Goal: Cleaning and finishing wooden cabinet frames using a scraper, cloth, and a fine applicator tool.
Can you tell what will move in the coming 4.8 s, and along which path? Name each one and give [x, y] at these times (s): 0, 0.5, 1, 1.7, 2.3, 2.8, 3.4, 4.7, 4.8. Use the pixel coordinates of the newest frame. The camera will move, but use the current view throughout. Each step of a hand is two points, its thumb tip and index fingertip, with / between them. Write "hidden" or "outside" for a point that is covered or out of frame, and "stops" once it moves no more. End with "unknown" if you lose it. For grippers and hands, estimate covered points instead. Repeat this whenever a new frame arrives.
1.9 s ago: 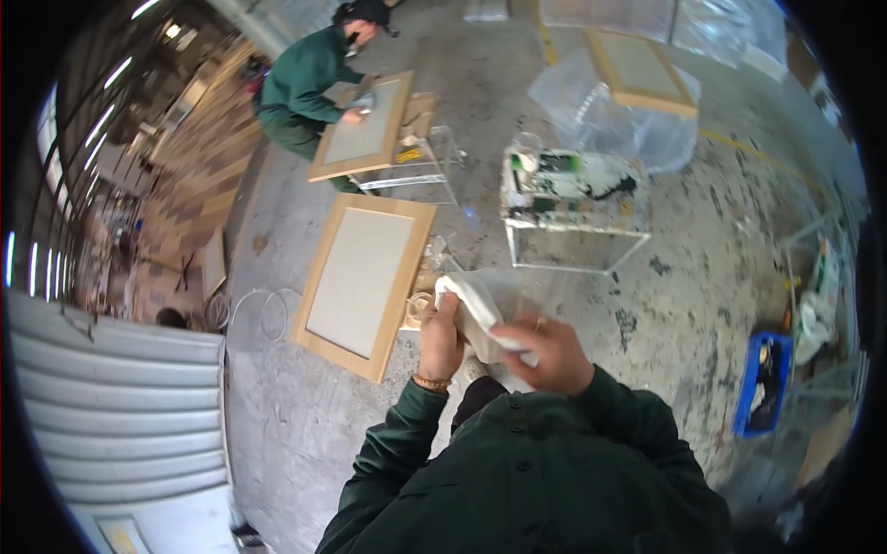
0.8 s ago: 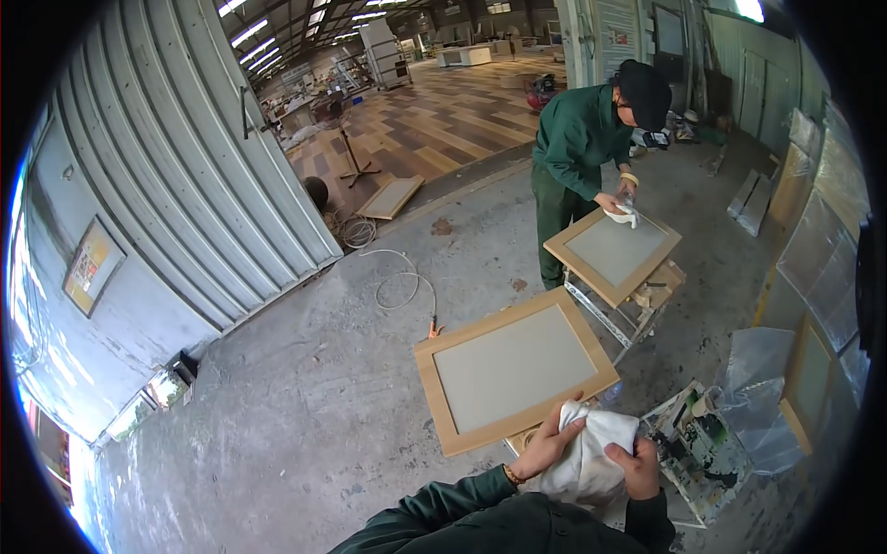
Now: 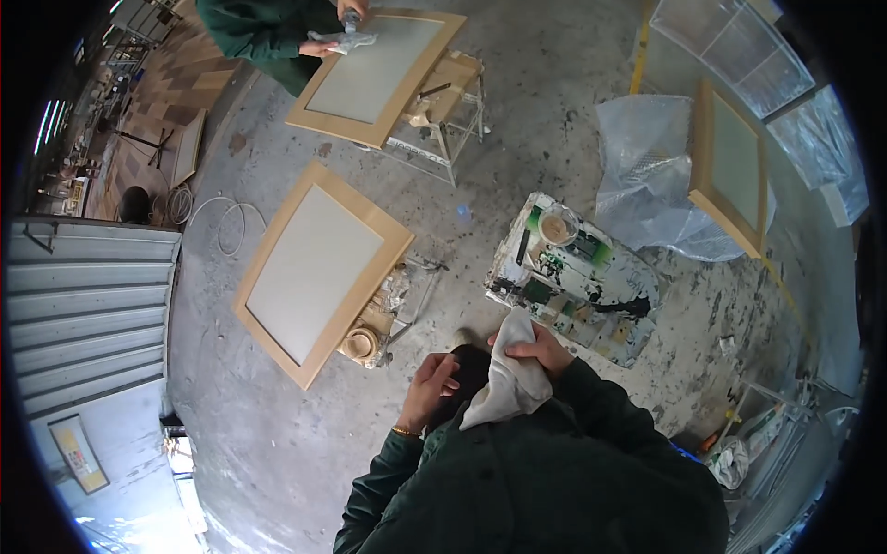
white cloth: [510, 377] [518, 305] [531, 320] [535, 315] [467, 403] [294, 459] [240, 462] [235, 300] [237, 300]
clear plastic bottle with blue cap: [463, 213] [463, 213] [458, 212] [458, 221] [375, 448] [289, 528] [234, 475] [260, 360] [262, 359]
left hand: [449, 358]/[454, 360] [457, 246]/[446, 247] [470, 224]/[460, 210] [464, 230]/[451, 212] [400, 443]/[346, 430] [312, 531]/[260, 516] [246, 487]/[226, 468] [269, 367]/[256, 343] [271, 366]/[257, 341]
right hand: [509, 352]/[501, 333] [527, 309]/[522, 295] [534, 319]/[536, 312] [539, 307]/[540, 291] [425, 360]/[420, 380] [297, 469]/[299, 462] [230, 454]/[231, 452] [240, 312]/[237, 308] [242, 315]/[239, 310]

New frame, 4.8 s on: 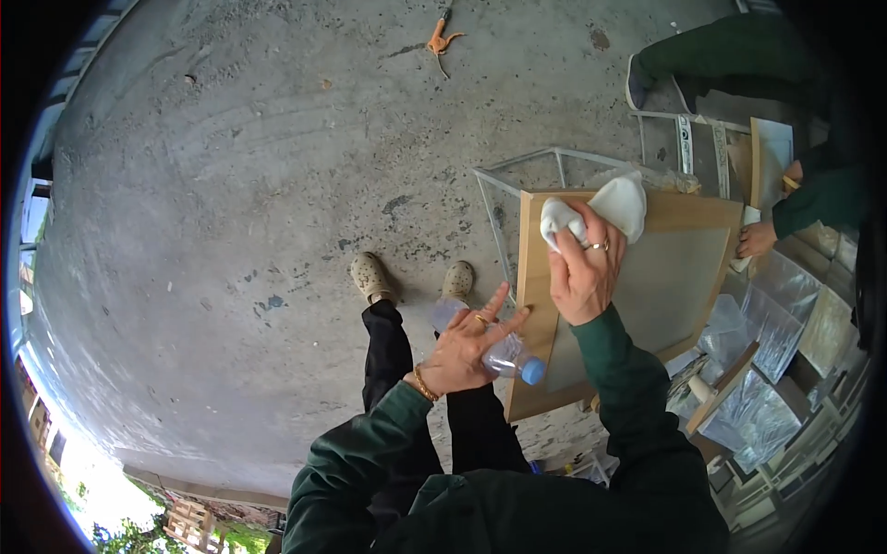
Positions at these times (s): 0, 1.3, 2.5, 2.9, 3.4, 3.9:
white cloth: [593, 215] [583, 219] [579, 206] [584, 205] [618, 187] [608, 193]
right hand: [561, 245]/[564, 227] [539, 244]/[547, 236] [546, 246]/[555, 243] [549, 243]/[559, 241] [587, 212]/[590, 196] [569, 223]/[574, 211]

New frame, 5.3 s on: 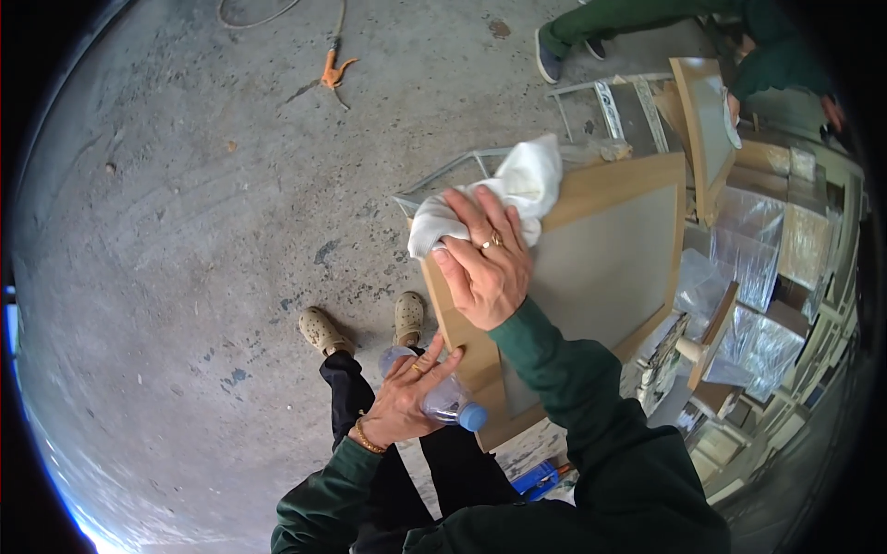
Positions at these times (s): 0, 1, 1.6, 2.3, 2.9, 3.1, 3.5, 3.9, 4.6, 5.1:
white cloth: [488, 198] [682, 172] [681, 169] [662, 165] [483, 294] [504, 370] [466, 244] [505, 418] [523, 412] [480, 436]
clear plastic bottle with blue cap: [434, 389] [414, 391] [405, 402] [426, 389] [393, 415] [356, 446] [313, 455] [324, 460] [348, 448] [360, 437]
left hand: [449, 413]/[460, 354] [428, 411]/[431, 351] [420, 415]/[418, 357] [445, 411]/[448, 353] [411, 431]/[400, 376] [373, 454]/[344, 407] [329, 461]/[291, 419] [341, 466]/[304, 424] [368, 458]/[346, 409] [382, 451]/[364, 395]
right hand: [451, 252]/[458, 248] [661, 162]/[660, 159] [667, 161]/[665, 158] [645, 157]/[647, 148] [455, 354]/[461, 348] [484, 411]/[494, 411] [446, 309]/[449, 292] [492, 463]/[489, 452] [502, 427]/[516, 411] [459, 455]/[469, 436]

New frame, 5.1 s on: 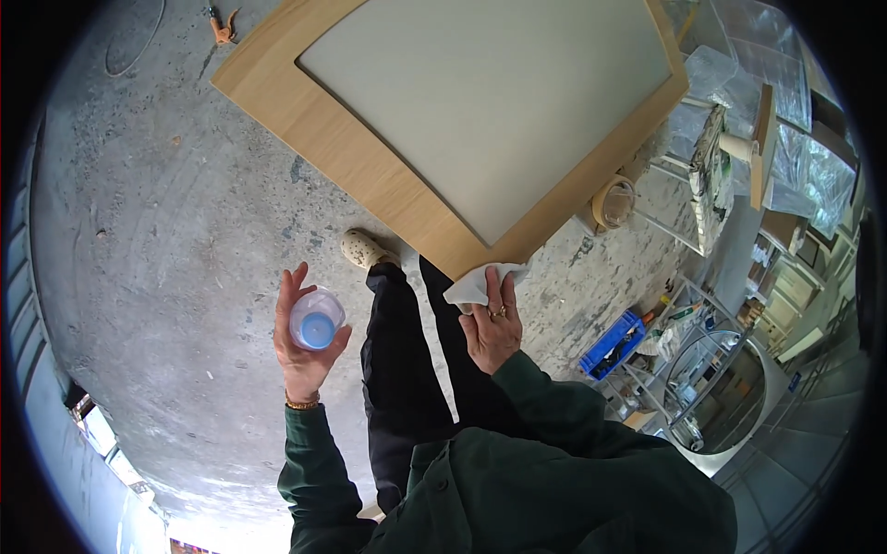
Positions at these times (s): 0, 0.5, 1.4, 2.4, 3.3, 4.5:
white cloth: [481, 284] [488, 293] [654, 34] [666, 80] [666, 279] [503, 180]
clear plastic bottle with blue cap: [316, 320] [320, 314] [651, 155] [664, 14] [660, 22] [660, 22]
left hand: [345, 329]/[285, 269] [352, 325]/[293, 263] [664, 183]/[570, 67] [664, 34]/outside [673, 283]/[634, 260] [505, 173]/[498, 169]
right hand: [463, 315]/[468, 288] [496, 307]/[490, 295] [636, 60]/[632, 44] [647, 98]/[647, 80] [677, 290]/[667, 267] [628, 212]/[632, 200]

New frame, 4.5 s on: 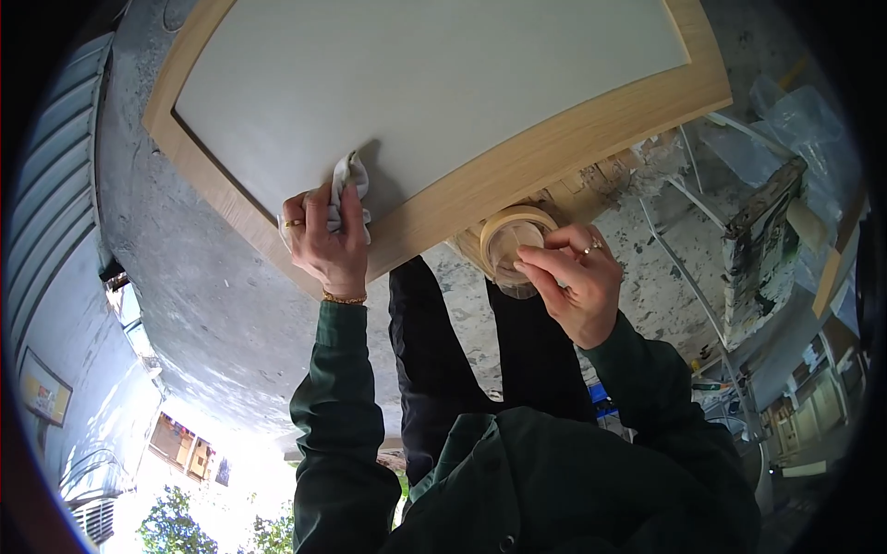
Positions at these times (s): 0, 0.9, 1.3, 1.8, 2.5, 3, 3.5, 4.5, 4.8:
white cloth: [340, 197] [340, 196] [325, 200] [334, 202] [255, 235] [271, 212] stops
wooden cotton swab: [527, 258] [531, 271] [537, 277] [593, 256] [145, 116] [161, 99] [163, 101] [157, 104] [145, 88]
left hand: [349, 188]/[334, 184] [348, 187]/[335, 184] [348, 189]/[330, 182] [368, 188]/[349, 183] [276, 240]/[257, 220] [290, 226]/[263, 196] stops
right hand: [529, 265]/[531, 251] [545, 292]/[547, 286] [567, 293]/[570, 289] [627, 301]/[632, 288] [144, 120]/[147, 107] [160, 98]/[162, 92] [163, 99]/[162, 95] [156, 101]/[156, 97] [140, 93]/[142, 87]

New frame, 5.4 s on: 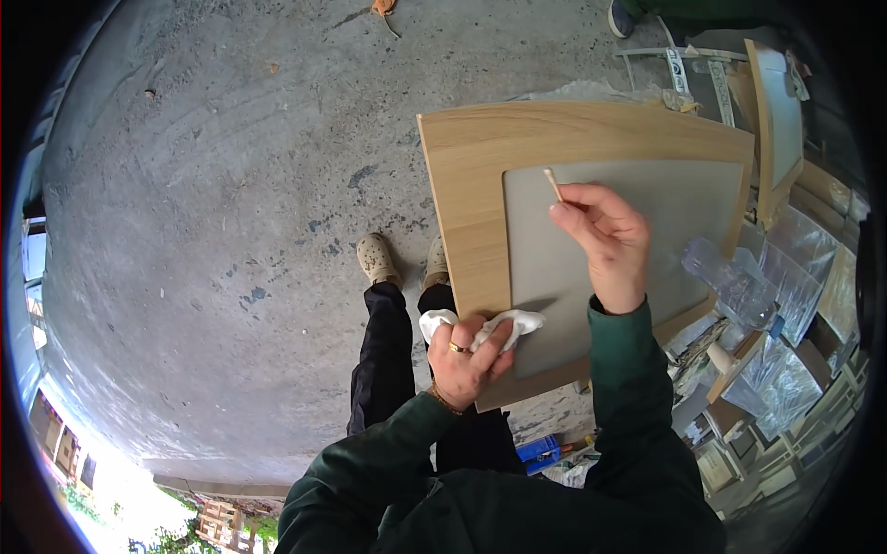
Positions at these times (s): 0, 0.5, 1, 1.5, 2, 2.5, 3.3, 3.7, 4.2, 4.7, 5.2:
white cloth: [481, 327] [478, 325] [479, 325] hidden hidden hidden [414, 174] [408, 163] [411, 188] [412, 228] [426, 193]
wooden cotton swab: [554, 187] [519, 174] [511, 174] [511, 178] [507, 178] [516, 171] [566, 165] [562, 167] [562, 168] [560, 168] [568, 168]
right hand: [555, 211]/[559, 191] [537, 188]/[534, 176] [530, 189]/[527, 176] [533, 189]/[527, 179] [530, 191]/[524, 180] [539, 187]/[535, 172] [570, 181]/[578, 168] stops

